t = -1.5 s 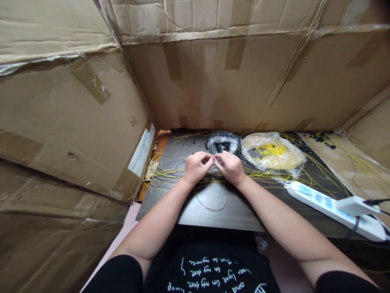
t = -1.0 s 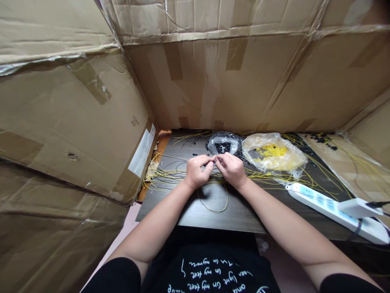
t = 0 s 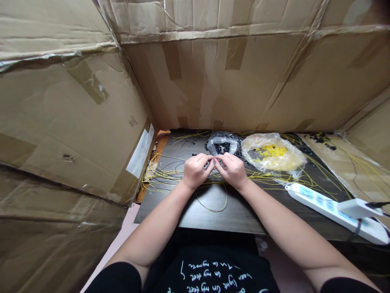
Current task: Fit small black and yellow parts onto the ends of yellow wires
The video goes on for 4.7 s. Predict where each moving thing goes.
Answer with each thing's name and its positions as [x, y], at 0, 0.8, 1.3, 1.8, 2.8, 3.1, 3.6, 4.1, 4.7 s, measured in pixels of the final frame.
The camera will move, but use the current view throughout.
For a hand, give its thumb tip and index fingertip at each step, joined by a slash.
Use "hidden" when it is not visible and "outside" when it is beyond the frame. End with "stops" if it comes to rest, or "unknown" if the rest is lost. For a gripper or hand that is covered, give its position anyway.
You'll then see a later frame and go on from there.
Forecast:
right hand: [216, 162]/[214, 160] [220, 161]/[215, 148] [221, 160]/[213, 156] [217, 163]/[216, 159] stops

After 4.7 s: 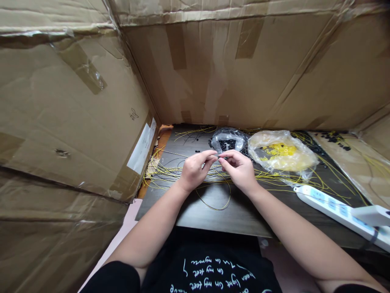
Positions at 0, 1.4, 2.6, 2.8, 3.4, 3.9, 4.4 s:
left hand: [216, 162]/[217, 154] [214, 160]/[214, 162] [215, 162]/[217, 160] [217, 162]/[217, 159] [215, 161]/[216, 162] [216, 161]/[217, 161] [214, 156]/[213, 158]

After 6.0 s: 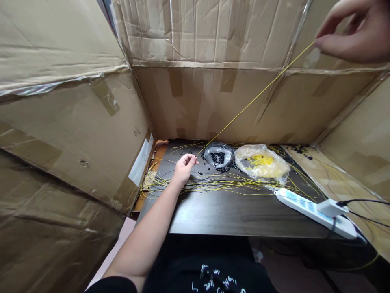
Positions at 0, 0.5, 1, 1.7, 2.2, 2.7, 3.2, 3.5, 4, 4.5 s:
thin yellow wire: [253, 101] [221, 145] [197, 179] [208, 168] [208, 170] [202, 173] [208, 166] [209, 168] stops
small black plastic part: [197, 158] hidden hidden [207, 164] [207, 166] [205, 162] [208, 164] [210, 166] stops

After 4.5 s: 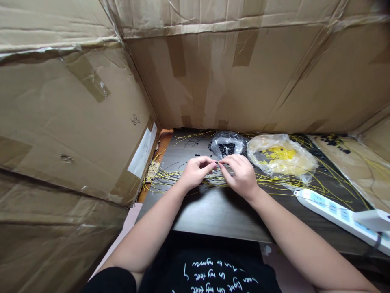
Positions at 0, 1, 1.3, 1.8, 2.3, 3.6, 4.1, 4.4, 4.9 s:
small yellow plastic part: hidden hidden hidden hidden hidden [261, 148] [226, 165] stops
left hand: [218, 165]/[217, 166] [217, 166]/[217, 166] [218, 168]/[219, 167] [218, 165]/[217, 165] [218, 166]/[219, 166] [217, 169]/[218, 165] [221, 172]/[222, 167] stops
right hand: [221, 166]/[220, 164] [222, 166]/[220, 168] [222, 166]/[221, 169] [226, 161]/[226, 163] [267, 159]/[267, 157] [261, 150]/[261, 147] [230, 169]/[227, 166] stops

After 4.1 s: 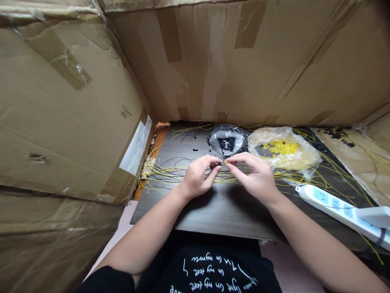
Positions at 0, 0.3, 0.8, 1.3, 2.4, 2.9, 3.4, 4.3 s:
thin yellow wire: [221, 164] [222, 165] [222, 165] [222, 167] [222, 169] [222, 166] [217, 160] [213, 158]
small black plastic part: [221, 163] [222, 163] [223, 163] [223, 165] [223, 168] [223, 164] [220, 161] [215, 157]
small yellow plastic part: [226, 162] [226, 162] [227, 162] [226, 165] [225, 168] [224, 165] [217, 158] [214, 154]
left hand: [220, 170]/[222, 164] [221, 170]/[223, 164] [222, 170]/[225, 165] [223, 170]/[226, 165] [222, 173]/[226, 170] [223, 171]/[226, 163] [219, 162]/[218, 158] [214, 158]/[214, 155]
right hand: [230, 166]/[228, 163] [230, 167]/[227, 162] [231, 166]/[225, 162] [228, 168]/[226, 165] [227, 169]/[226, 169] [227, 166]/[225, 166] [213, 173]/[210, 168] [234, 147]/[230, 147]

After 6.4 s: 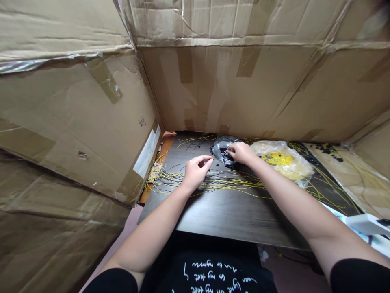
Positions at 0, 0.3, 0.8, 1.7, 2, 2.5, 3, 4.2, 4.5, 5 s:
thin yellow wire: [211, 160] [211, 160] [212, 161] [222, 165] stops
small yellow plastic part: [212, 158] [212, 158] [213, 159] [223, 164] stops
small black plastic part: hidden [225, 151] [228, 151] [226, 163] [225, 164] [225, 165] [225, 164] [225, 167] stops
left hand: [213, 162]/[213, 159] [214, 162]/[213, 160] [213, 161]/[213, 159] [224, 167]/[224, 163] [223, 167]/[224, 163] [224, 169]/[224, 165] [224, 168]/[223, 164] [225, 170]/[224, 167] [224, 171]/[225, 166] [222, 172]/[226, 168]
right hand: [228, 151]/[229, 153] [226, 153]/[224, 154] [229, 153]/[228, 153] [229, 165]/[227, 163] [228, 166]/[226, 165] [227, 167]/[226, 167] [228, 166]/[226, 165] [229, 169]/[224, 168] [227, 168]/[225, 169] [224, 167]/[224, 171]

